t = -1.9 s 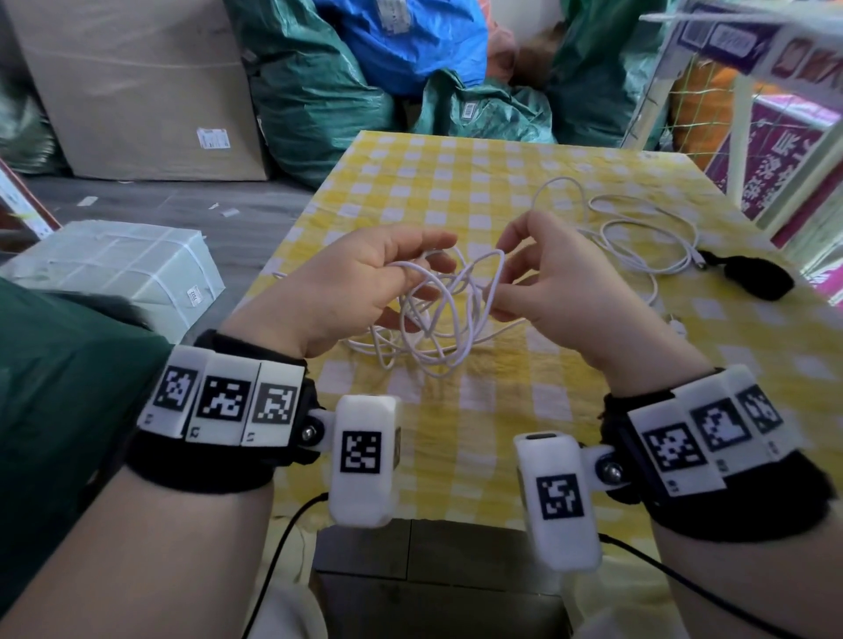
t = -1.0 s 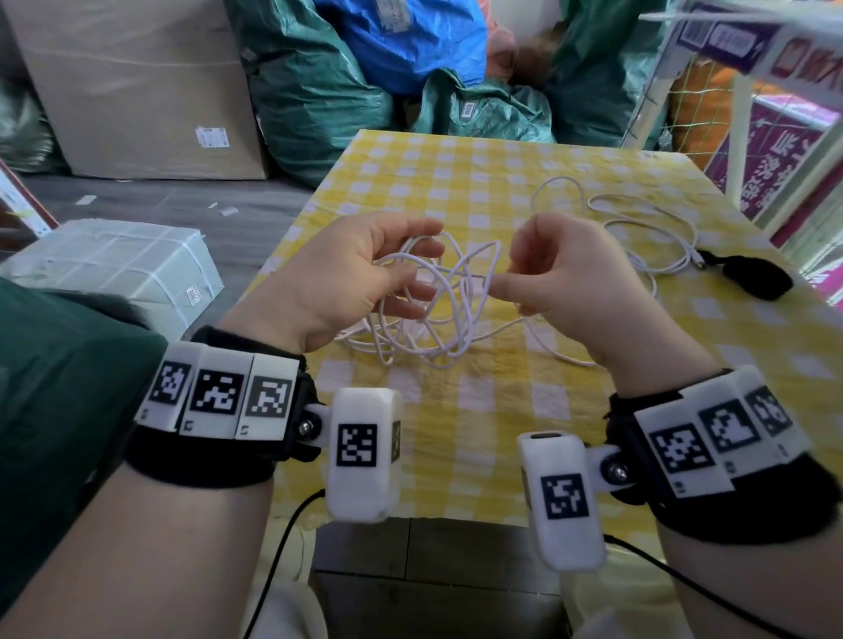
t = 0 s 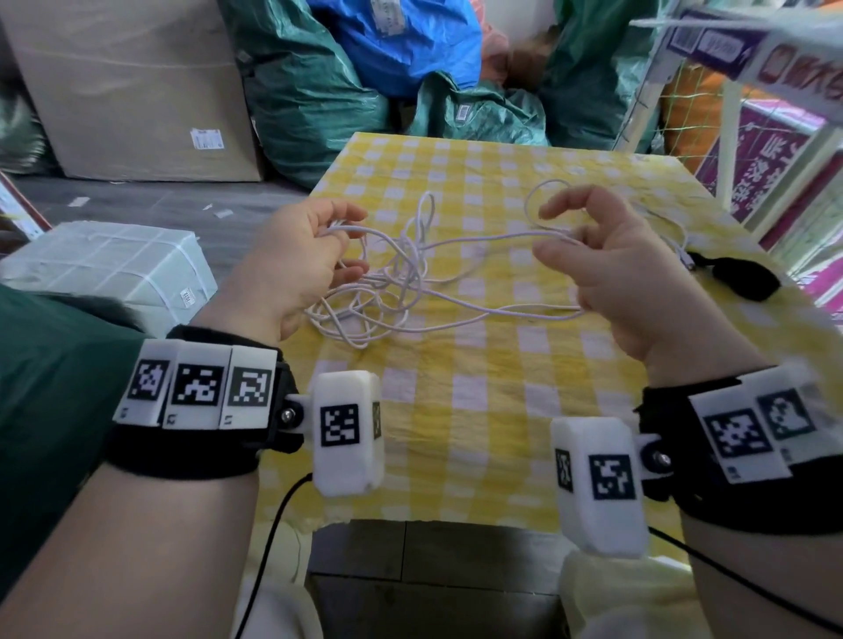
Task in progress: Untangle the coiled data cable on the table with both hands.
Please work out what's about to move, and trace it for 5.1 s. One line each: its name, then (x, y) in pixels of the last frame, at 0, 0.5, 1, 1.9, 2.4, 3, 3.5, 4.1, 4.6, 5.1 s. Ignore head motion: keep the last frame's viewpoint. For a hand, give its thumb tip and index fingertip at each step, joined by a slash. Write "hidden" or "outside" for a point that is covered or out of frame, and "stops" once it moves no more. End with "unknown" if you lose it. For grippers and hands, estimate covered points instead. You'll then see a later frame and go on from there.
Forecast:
tangled white data cable: (393, 281) (401, 286) (390, 274) (390, 286) (398, 279) (378, 281) (406, 310) (418, 337) (429, 347) (420, 334)
left hand: (340, 231)/(367, 212) (377, 239)/(391, 212) (367, 242)/(353, 218) (374, 243)/(352, 217) (368, 248)/(351, 225) (313, 240)/(337, 246) (352, 263)/(375, 268) (388, 288)/(409, 306) (423, 295)/(431, 316) (355, 268)/(356, 271)
right hand: (533, 243)/(535, 227) (518, 366)/(542, 358) (613, 179)/(633, 218) (486, 306)/(499, 319) (540, 222)/(567, 241) (534, 230)/(567, 245) (567, 201)/(556, 217) (442, 312)/(450, 318) (465, 349)/(470, 351) (478, 323)/(472, 318)

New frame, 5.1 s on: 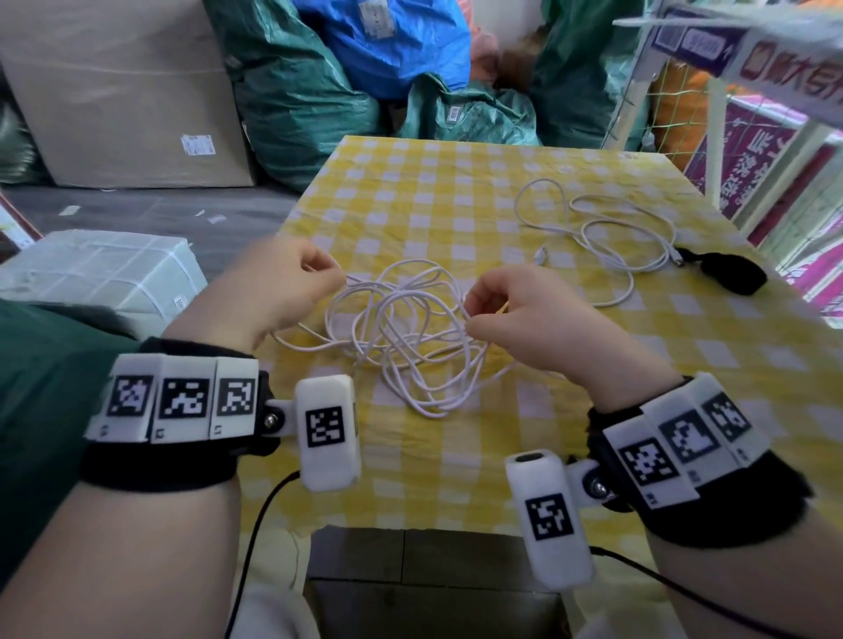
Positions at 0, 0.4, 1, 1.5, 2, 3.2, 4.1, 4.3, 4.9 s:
left hand: (344, 271)/(345, 275) (340, 294)/(355, 292) (366, 271)/(385, 258) (329, 297)/(364, 295) (375, 290)/(394, 284) (315, 250)/(336, 236) (342, 212)/(340, 201) (334, 233)/(357, 212) (348, 230)/(353, 199)
right hand: (468, 323)/(461, 319) (464, 313)/(459, 310) (476, 294)/(447, 288) (476, 294)/(449, 294) (464, 302)/(436, 304) (487, 262)/(501, 299) (441, 260)/(441, 271) (444, 259)/(444, 272) (446, 260)/(437, 274)

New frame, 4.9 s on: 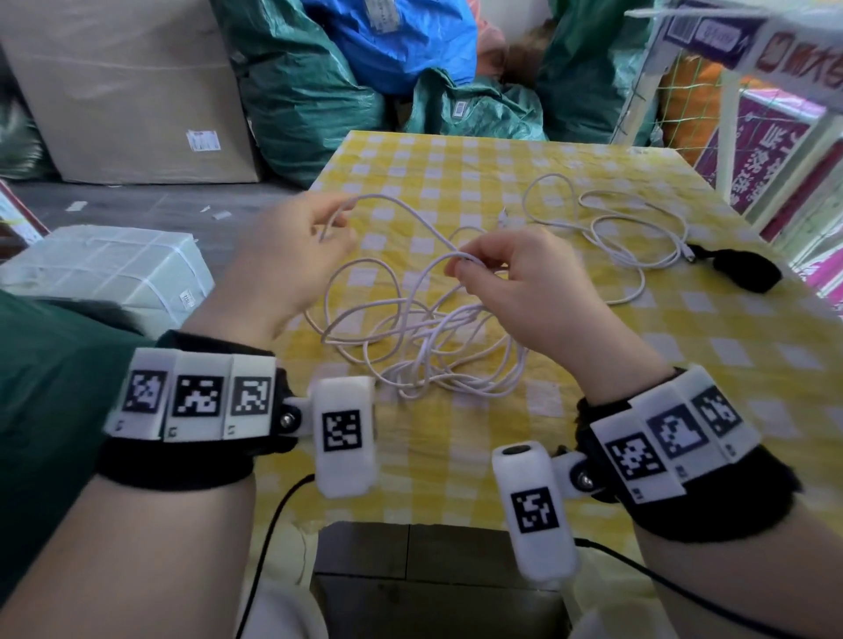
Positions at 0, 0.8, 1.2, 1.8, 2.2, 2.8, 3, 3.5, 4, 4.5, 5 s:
tangled white data cable: (421, 332) (422, 334) (423, 332) (427, 330) (432, 325) (433, 311) (449, 296) (484, 224) outside outside (360, 81)
left hand: (355, 224)/(360, 193) (391, 233)/(403, 208) (283, 180)/(301, 190) (119, 181)/(134, 181) (375, 239)/(360, 173) (370, 247)/(380, 239) (376, 195)/(387, 186) (480, 119)/(484, 147) outside outside outside
right hand: (455, 255)/(445, 270) (455, 253)/(443, 267) (463, 257)/(456, 269) (505, 246)/(489, 265) (503, 230)/(488, 208) (434, 355)/(460, 229) (506, 294)/(493, 220) (530, 50)/(558, 38) (473, 157)/(455, 137) outside (518, 34)/(506, 55)

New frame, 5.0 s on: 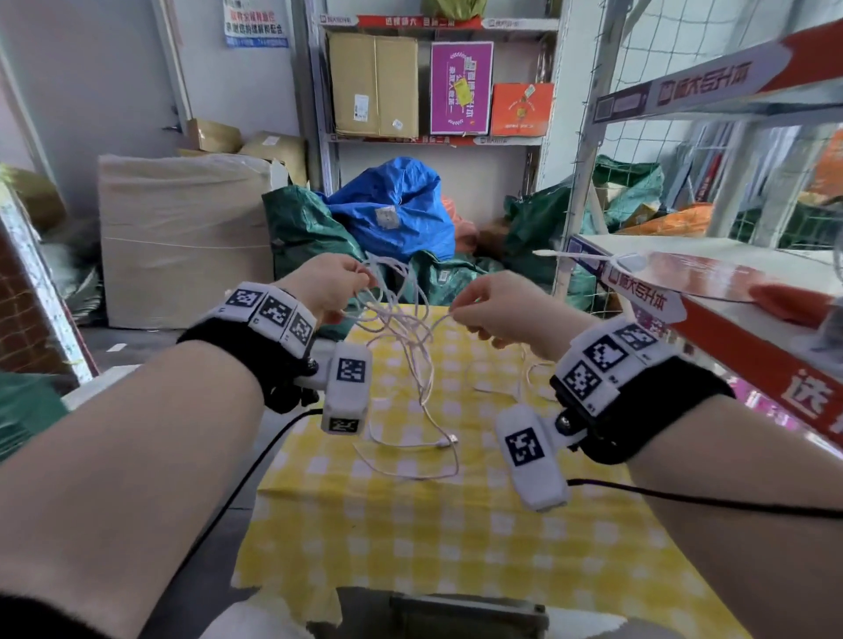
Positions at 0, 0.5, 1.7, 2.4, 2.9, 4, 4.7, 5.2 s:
tangled white data cable: (398, 320) (416, 313) (444, 320) (431, 312) (436, 333) (458, 334) (451, 320) (443, 320)
left hand: (364, 276)/(374, 288) (401, 273)/(410, 277) (444, 275)/(443, 283) (334, 300)/(347, 300) (361, 285)/(356, 274) (446, 312)/(459, 320) (452, 312)/(443, 279) (447, 326)/(451, 304)
right hand: (457, 311)/(453, 317) (437, 317)/(447, 328) (482, 258)/(473, 265) (521, 223)/(523, 243) (455, 295)/(462, 310) (497, 241)/(491, 255) (482, 324)/(479, 317) (464, 296)/(457, 293)

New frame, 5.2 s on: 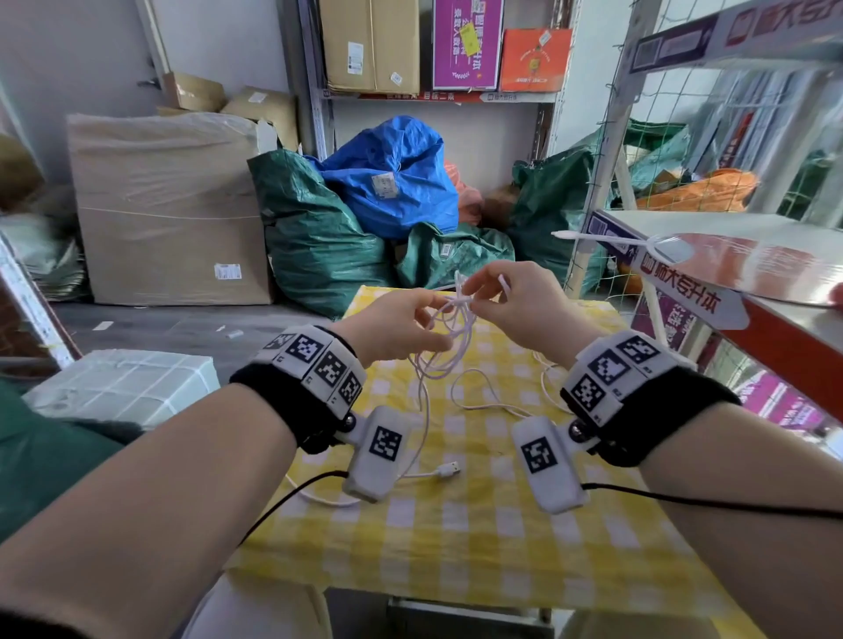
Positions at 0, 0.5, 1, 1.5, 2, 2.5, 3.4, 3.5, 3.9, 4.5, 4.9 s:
tangled white data cable: (445, 329) (439, 348) (402, 352) (422, 326) (405, 320) (353, 331) (413, 324) (412, 311) (412, 306) (418, 302) (436, 320)
left hand: (451, 337)/(455, 308) (452, 318)/(418, 342) (396, 339)/(375, 345) (430, 313)/(409, 314) (427, 323)/(394, 302) (350, 326)/(350, 309) (423, 333)/(425, 312) (404, 321)/(417, 289) (390, 304)/(386, 308) (369, 294)/(348, 311) (354, 331)/(349, 306)
right hand: (473, 300)/(464, 297) (467, 283)/(467, 275) (533, 310)/(527, 299) (431, 331)/(451, 344) (451, 261)/(460, 295) (504, 241)/(501, 280) (444, 288)/(446, 311) (461, 282)/(460, 306) (475, 282)/(468, 301) (485, 270)/(463, 279) (498, 279)/(490, 290)

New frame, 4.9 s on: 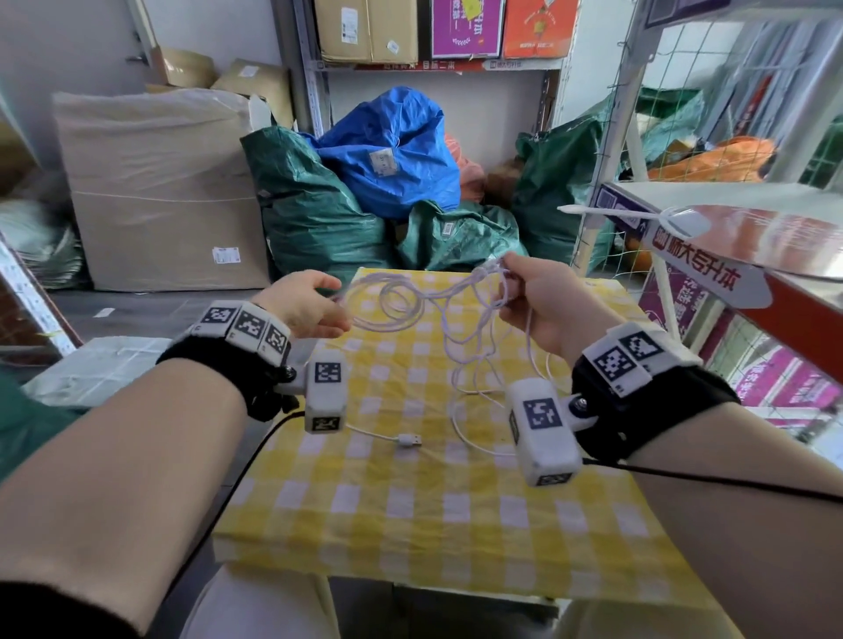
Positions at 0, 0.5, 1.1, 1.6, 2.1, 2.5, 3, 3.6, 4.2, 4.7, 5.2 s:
tangled white data cable: (435, 303) (445, 316) (449, 314) (422, 319) (428, 352) (433, 288) (473, 326) (443, 318) (452, 308) (463, 307) (463, 305)
left hand: (348, 316)/(343, 290) (464, 293)/(448, 306) (410, 317)/(394, 323) (360, 296)/(353, 285) (339, 282)/(337, 280) (356, 178)/(377, 165) (483, 294)/(471, 300) (407, 279)/(394, 282) (416, 280)/(392, 304) (438, 325)/(462, 313) (446, 299)/(462, 283)
right hand: (500, 258)/(492, 270) (482, 252)/(473, 265) (518, 232)/(503, 249) (498, 247)/(510, 279) (532, 252)/(539, 281) (535, 258)/(532, 280) (483, 265)/(474, 289) (477, 254)/(490, 289) (479, 263)/(488, 262) (494, 252)/(502, 255) (500, 265)/(513, 280)

